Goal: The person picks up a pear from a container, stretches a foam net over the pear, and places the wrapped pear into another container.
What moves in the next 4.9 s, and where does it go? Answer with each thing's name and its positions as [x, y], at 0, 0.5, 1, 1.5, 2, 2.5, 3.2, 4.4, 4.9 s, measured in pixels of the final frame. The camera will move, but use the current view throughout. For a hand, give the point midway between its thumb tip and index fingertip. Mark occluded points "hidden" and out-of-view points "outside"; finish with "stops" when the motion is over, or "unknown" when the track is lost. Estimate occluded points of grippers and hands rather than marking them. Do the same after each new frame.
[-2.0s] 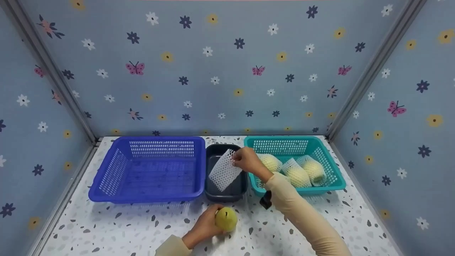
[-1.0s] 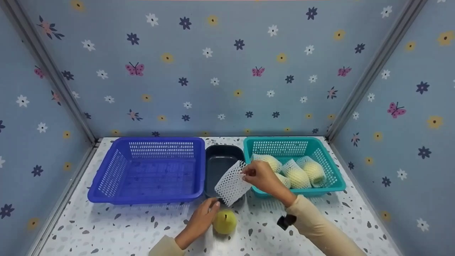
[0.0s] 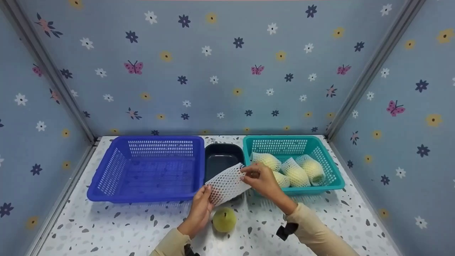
white foam net sleeve: [228, 183] [227, 184] [233, 188] [224, 195] [227, 195] [227, 204] [226, 215] [225, 220] [225, 221]
left hand: [206, 183] [211, 181] [218, 181] [215, 183] [212, 184] [212, 190] [210, 201] [208, 207] [207, 210]
right hand: [237, 170] [235, 169] [222, 183] [225, 178] [226, 182] [227, 189] [228, 199] [228, 204] [229, 205]

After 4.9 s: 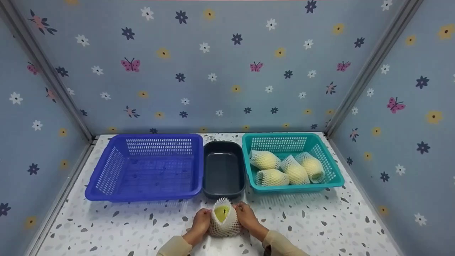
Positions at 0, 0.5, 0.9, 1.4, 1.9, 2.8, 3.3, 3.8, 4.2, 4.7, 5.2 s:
yellow-green pear: [224, 220] [225, 219] [225, 215] [226, 212] [227, 209] [230, 205] [243, 186] [269, 159] [285, 147] stops
white foam net sleeve: [224, 219] [225, 217] [225, 212] [226, 211] [227, 208] [230, 202] [242, 184] [269, 157] [284, 145] [286, 143] [283, 145]
left hand: [206, 208] [207, 205] [211, 199] [217, 199] [219, 197] [221, 199] [219, 199] [197, 185] [185, 180] stops
right hand: [228, 203] [229, 204] [229, 201] [228, 199] [230, 195] [226, 201] [238, 183] [264, 158] [279, 147] [286, 144] [284, 144]

